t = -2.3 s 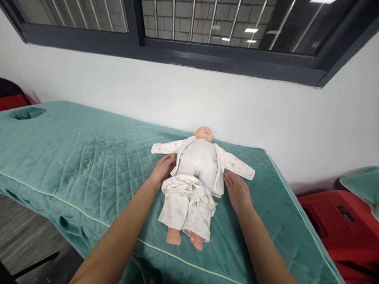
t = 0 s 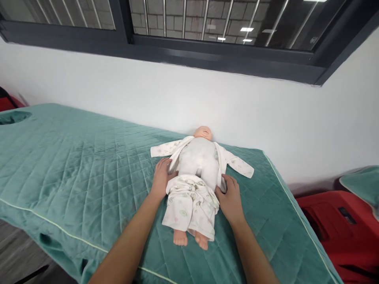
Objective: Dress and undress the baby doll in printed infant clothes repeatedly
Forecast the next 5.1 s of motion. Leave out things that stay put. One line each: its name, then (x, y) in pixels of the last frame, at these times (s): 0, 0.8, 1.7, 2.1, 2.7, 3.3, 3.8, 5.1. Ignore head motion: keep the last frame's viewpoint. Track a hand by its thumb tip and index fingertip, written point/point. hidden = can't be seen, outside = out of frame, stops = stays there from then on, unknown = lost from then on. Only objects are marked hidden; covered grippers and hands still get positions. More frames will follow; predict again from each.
white printed baby pants: (191, 204) (191, 204) (191, 204) (191, 204) (191, 204) (191, 204) (191, 204) (190, 212)
left hand: (176, 171)/(173, 162) (174, 169)/(171, 174) (177, 173)/(175, 165) (162, 164)/(161, 165) (169, 164)/(170, 162) (176, 165)/(178, 167) (181, 157)/(180, 161) (184, 185)/(183, 186)
right hand: (218, 185)/(220, 174) (224, 178)/(223, 172) (218, 184)/(219, 175) (238, 181)/(238, 177) (229, 176)/(231, 178) (222, 173)/(221, 172) (227, 166)/(229, 168) (197, 207)/(203, 201)

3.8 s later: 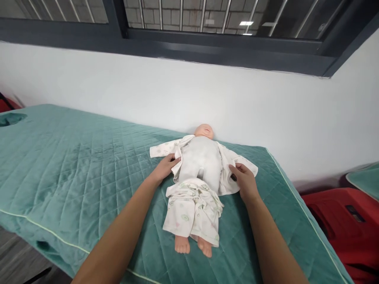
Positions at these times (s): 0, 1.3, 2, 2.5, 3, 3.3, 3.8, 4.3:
white printed baby pants: (194, 209) (192, 216) (192, 212) (196, 202) (198, 204) (197, 204) stops
left hand: (182, 157)/(180, 161) (185, 188)/(184, 188) (188, 179)/(184, 182) (175, 158)/(171, 160) (185, 176)/(183, 175) (184, 176)/(180, 176) (180, 164)/(177, 166) (183, 173)/(182, 171)
right hand: (230, 165)/(232, 167) (200, 211)/(206, 204) (199, 205)/(203, 203) (225, 171)/(226, 174) (218, 175)/(219, 173) (216, 175)/(215, 173) (217, 176)/(218, 178) (218, 181)/(219, 178)

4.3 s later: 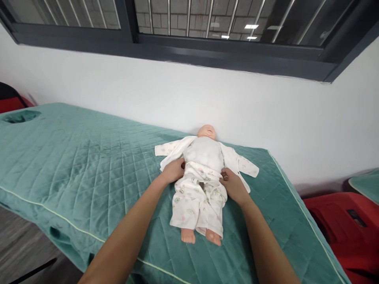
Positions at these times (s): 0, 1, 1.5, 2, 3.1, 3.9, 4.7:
left hand: (186, 170)/(185, 168) (190, 168)/(195, 163) (191, 168)/(195, 163) unknown
right hand: (219, 179)/(221, 177) (216, 174)/(214, 172) unknown

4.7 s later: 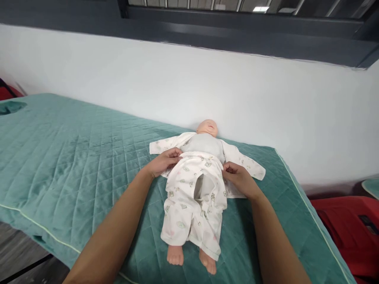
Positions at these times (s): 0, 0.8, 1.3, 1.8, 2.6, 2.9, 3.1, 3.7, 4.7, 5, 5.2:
left hand: (185, 158)/(183, 158) (178, 171)/(180, 163) (179, 161)/(178, 158) unknown
right hand: (220, 171)/(224, 174) (219, 174)/(219, 174) (222, 172)/(226, 173) (222, 173)/(223, 173) (218, 169)/(215, 165) (221, 168)/(221, 169) (224, 164)/(223, 163) (210, 167)/(216, 163) (214, 147)/(216, 153) (219, 153)/(218, 151) (222, 157)/(222, 155)

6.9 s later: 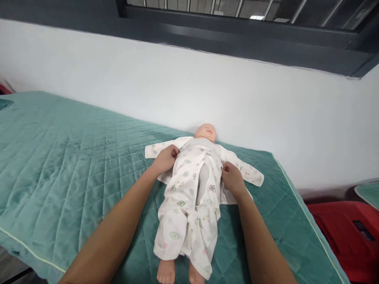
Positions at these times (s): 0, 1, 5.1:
left hand: (178, 160)/(178, 155) (188, 162)/(192, 156) unknown
right hand: (222, 170)/(225, 173) (214, 167)/(213, 161) (212, 167)/(209, 159)

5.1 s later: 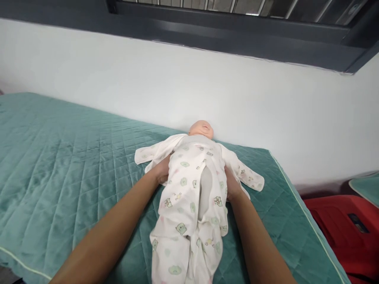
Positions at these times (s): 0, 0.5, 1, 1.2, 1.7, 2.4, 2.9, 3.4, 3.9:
white printed baby pants: (191, 211) (191, 213) (191, 210) (192, 208) (191, 207) (191, 198) (193, 199) (192, 205) (192, 204)
right hand: (210, 166)/(206, 159) (213, 161)/(212, 165) (218, 163)/(216, 160) (222, 160)/(221, 157) (206, 153)/(209, 155) (208, 144)/(211, 152) (209, 144)/(209, 147) (219, 158)/(216, 156) (215, 161)/(216, 163)

